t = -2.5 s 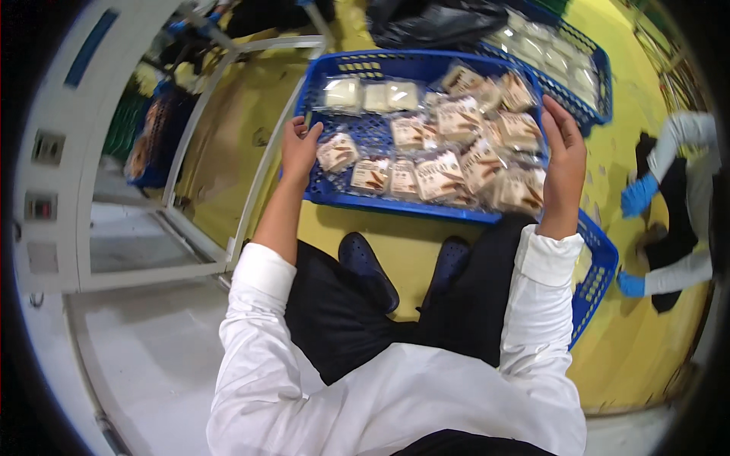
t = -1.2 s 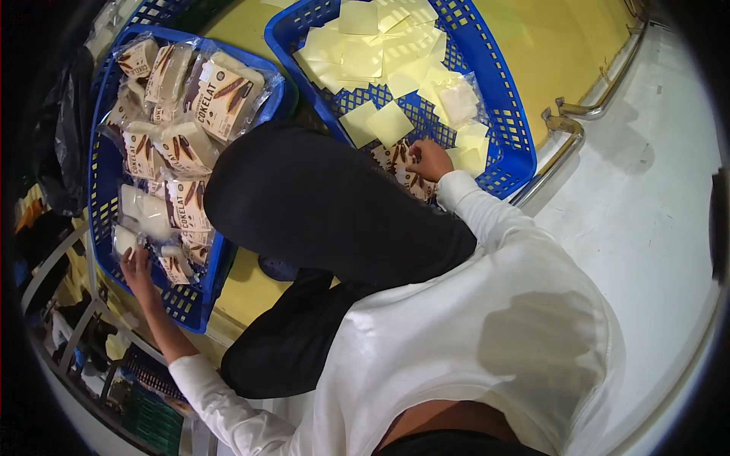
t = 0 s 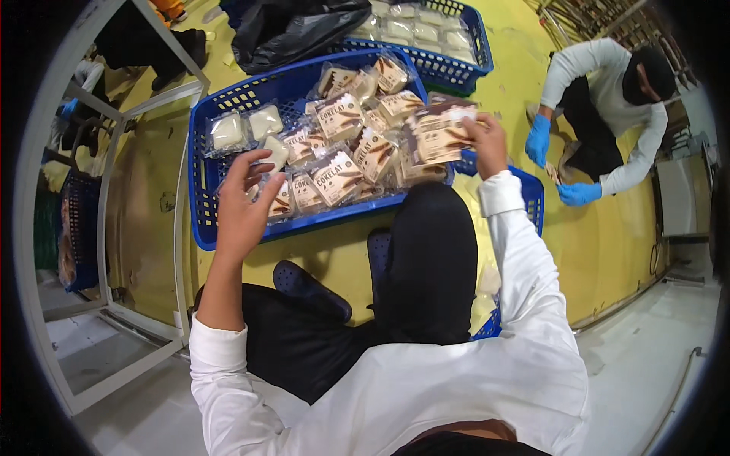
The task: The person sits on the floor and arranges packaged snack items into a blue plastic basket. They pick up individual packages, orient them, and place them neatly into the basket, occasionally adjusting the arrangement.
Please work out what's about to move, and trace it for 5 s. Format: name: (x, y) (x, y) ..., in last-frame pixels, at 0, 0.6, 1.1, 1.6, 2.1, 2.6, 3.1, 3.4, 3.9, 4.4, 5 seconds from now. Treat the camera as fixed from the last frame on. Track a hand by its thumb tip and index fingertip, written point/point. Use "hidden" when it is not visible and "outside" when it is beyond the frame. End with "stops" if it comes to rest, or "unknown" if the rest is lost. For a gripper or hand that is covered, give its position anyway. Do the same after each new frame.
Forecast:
brown and cream Cokelat label: (441, 133) (426, 120) (423, 126) (433, 141) (415, 111) (266, 180) (273, 189) (272, 192) (273, 190) (321, 180) (413, 142)
left hand: (280, 178)/(270, 156) (288, 180)/(276, 155) (408, 125)/(392, 108) (414, 131)/(406, 123) (391, 118)/(379, 107) (302, 182)/(279, 168) (312, 191)/(283, 176) (310, 194)/(282, 180) (307, 195)/(250, 181) (321, 196)/(318, 195) (410, 175)/(406, 172)
right hand: (466, 122)/(466, 123) (447, 103)/(447, 97) (443, 113)/(437, 108) (453, 110)/(448, 109) (440, 89)/(434, 91) (319, 180)/(319, 183) (328, 185)/(327, 184) (329, 189)/(327, 189) (326, 191)/(323, 191) (331, 200)/(334, 199) (489, 170)/(486, 166)

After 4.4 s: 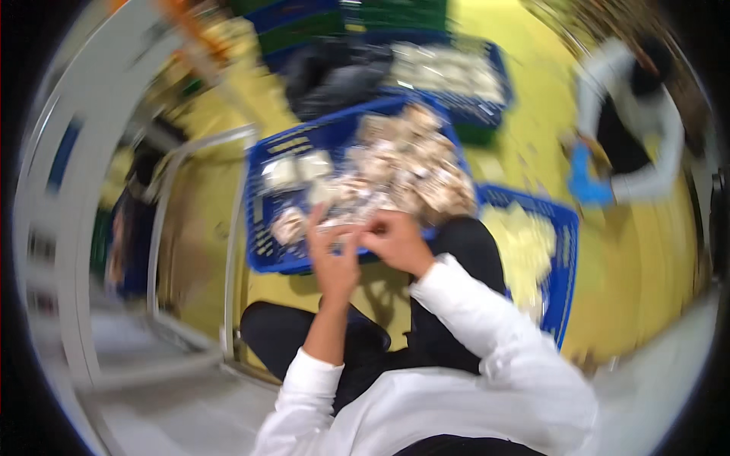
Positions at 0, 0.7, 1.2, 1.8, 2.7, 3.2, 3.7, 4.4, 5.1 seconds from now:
wrapped white sandwich bread: (321, 192) (321, 192) (315, 202) (311, 174) (384, 242) (378, 243) (297, 208) (304, 204) (304, 204)
brown and cream Cokelat label: (348, 217) (434, 176) (412, 153) (401, 163) (392, 236) (384, 241) (300, 208) stops
brown and cream Cokelat label: (433, 191) (433, 191) (433, 191) (433, 191) (433, 191) (433, 191) (433, 191) (433, 180) (362, 194)
left hand: (354, 232)/(352, 231) (425, 211)/(421, 208) (304, 198)/(290, 210) (308, 185)/(297, 186) (341, 238)/(364, 217) (364, 236)/(357, 226) (284, 213)/(270, 220) (421, 194)/(394, 181) (359, 206)/(354, 198)
right hand: (362, 235)/(366, 234) (511, 201)/(509, 197) (414, 164)/(417, 146) (410, 168)/(412, 157) (397, 219)/(402, 198) (382, 235)/(375, 204) (462, 176)/(457, 158) (500, 254)/(499, 252) (442, 155)/(446, 153)

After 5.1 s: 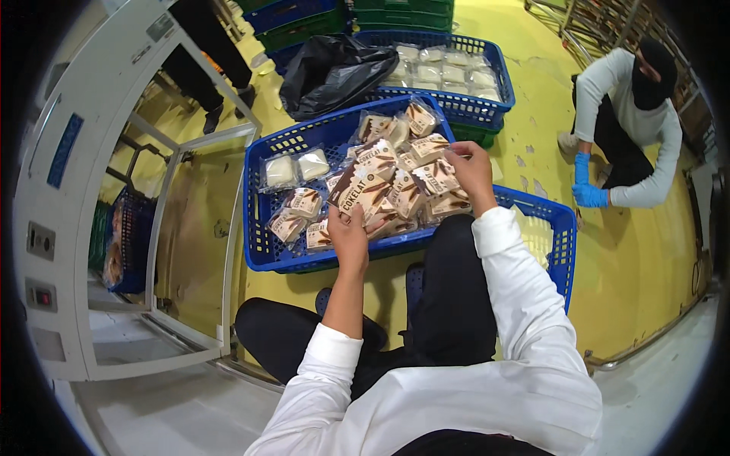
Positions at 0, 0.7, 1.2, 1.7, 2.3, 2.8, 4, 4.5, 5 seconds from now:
brown and cream Cokelat label: (362, 190) (299, 220) (300, 221) (304, 220) (328, 186) (376, 150) (358, 210) (331, 207) (400, 164)
pale yellow label backing paper: hidden hidden hidden hidden hidden hidden (372, 209) (393, 183) hidden
left hand: (359, 204)/(354, 196) (331, 220)/(313, 215) (333, 220)/(308, 213) (334, 221)/(306, 215) (336, 183)/(298, 168) (293, 41)/(282, 23) (356, 218)/(351, 205) (318, 209)/(319, 210) (422, 194)/(417, 188)
right hand: (443, 156)/(446, 154) (343, 215)/(344, 215) (345, 216)/(344, 216) (346, 220)/(347, 219) (371, 195)/(367, 196) (396, 169)/(393, 173) (362, 201)/(359, 203) (423, 174)/(428, 179) (479, 177)/(472, 178)

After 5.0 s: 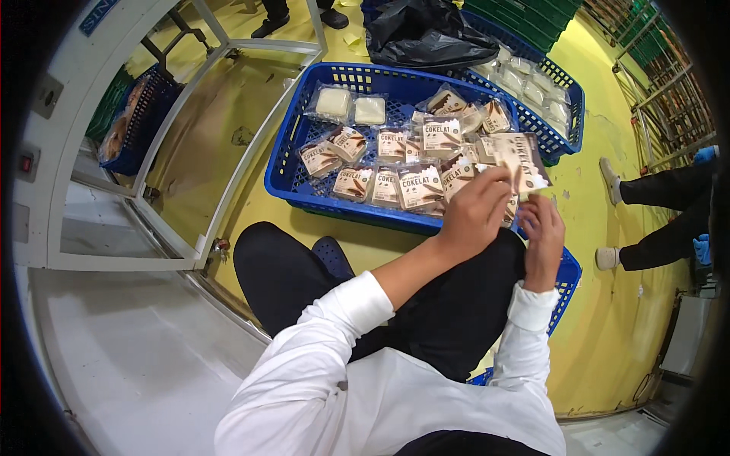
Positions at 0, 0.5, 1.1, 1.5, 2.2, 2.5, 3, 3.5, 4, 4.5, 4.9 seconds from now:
wrapped white sandwich bread: (370, 109) (370, 109) (382, 114) (382, 111) (423, 221) (435, 221) (429, 224) (387, 190) (395, 109) stops
wrapped white sandwich bread: (332, 103) (332, 103) (332, 103) (332, 103) (332, 103) (332, 103) (332, 103) (332, 103) (339, 106) (348, 97) (397, 153)
brown and cream Cokelat label: (519, 163) (530, 168) (496, 162) (491, 150) (475, 194) (444, 219) (432, 224) (387, 189) (395, 109) stops
left hand: (501, 195)/(502, 188) (457, 148)/(458, 134) (379, 111)/(360, 114) (374, 114)/(376, 106) (380, 192)/(416, 186) (381, 193)/(415, 183) (422, 217)/(411, 193) (385, 177)/(371, 168) (334, 103)/(324, 120) (339, 101)/(338, 102) (375, 163)/(377, 155)
right hand: (543, 204)/(534, 200) (531, 170)/(543, 169) (509, 169)/(521, 162) (508, 168)/(514, 165) (490, 193)/(497, 171) (461, 209)/(473, 181) (449, 215)/(458, 190) (433, 214)/(427, 185) (460, 195)/(457, 175) (534, 186)/(530, 177) (496, 177)/(510, 170)

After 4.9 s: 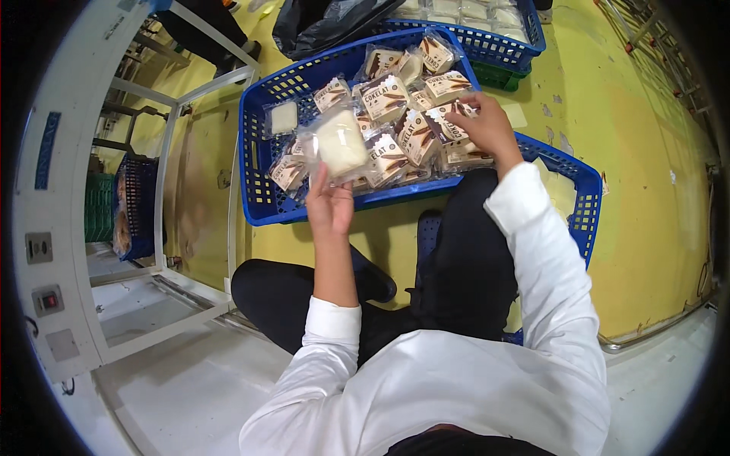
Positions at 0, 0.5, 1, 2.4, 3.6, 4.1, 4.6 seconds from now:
wrapped white sandwich bread: (339, 145) (387, 162) hidden (356, 184) (356, 184) (356, 184) (376, 165)
brown and cream Cokelat label: (452, 122) (461, 117) (407, 135) (336, 181) (378, 169) (360, 140) (453, 110)
left hand: (320, 166)/(323, 155) (378, 177)/(348, 168) (402, 155)/(390, 142) (357, 192)/(348, 187) (365, 193)/(363, 191) (358, 179)/(355, 177) (391, 151)/(368, 137)
right hand: (449, 120)/(463, 103) (471, 119)/(474, 107) (418, 135)/(417, 124) (370, 191)/(368, 189) (378, 189)/(379, 186) (565, 187)/(566, 193) (469, 107)/(472, 102)

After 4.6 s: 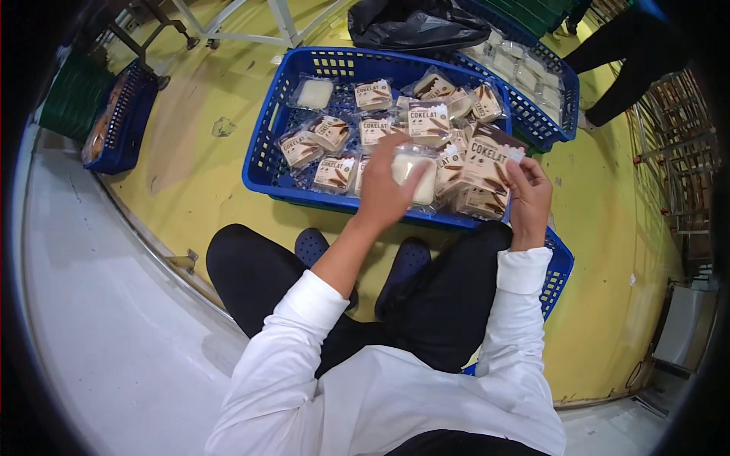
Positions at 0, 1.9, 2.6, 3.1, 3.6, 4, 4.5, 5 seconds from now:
wrapped white sandwich bread: (414, 178) (429, 221) (366, 160) (359, 108) stops
brown and cream Cokelat label: (492, 161) (433, 218) (368, 158) (359, 108) stops
brown and cream Cokelat label: (488, 177) (488, 177) (488, 177) (485, 178) (427, 167) (426, 167) (407, 164) (409, 167)
left hand: (433, 172)/(417, 149) (411, 198)/(406, 182) (347, 141)/(343, 141) (400, 151)/(387, 141) (433, 186)/(428, 175) (426, 184)/(419, 178) stops
right hand: (514, 166)/(516, 162) (447, 205)/(451, 207) (472, 189)/(472, 174) (483, 182)/(499, 159) (448, 183)/(457, 163) (452, 184)/(451, 181) (442, 193)/(438, 189) (438, 192)/(435, 191)

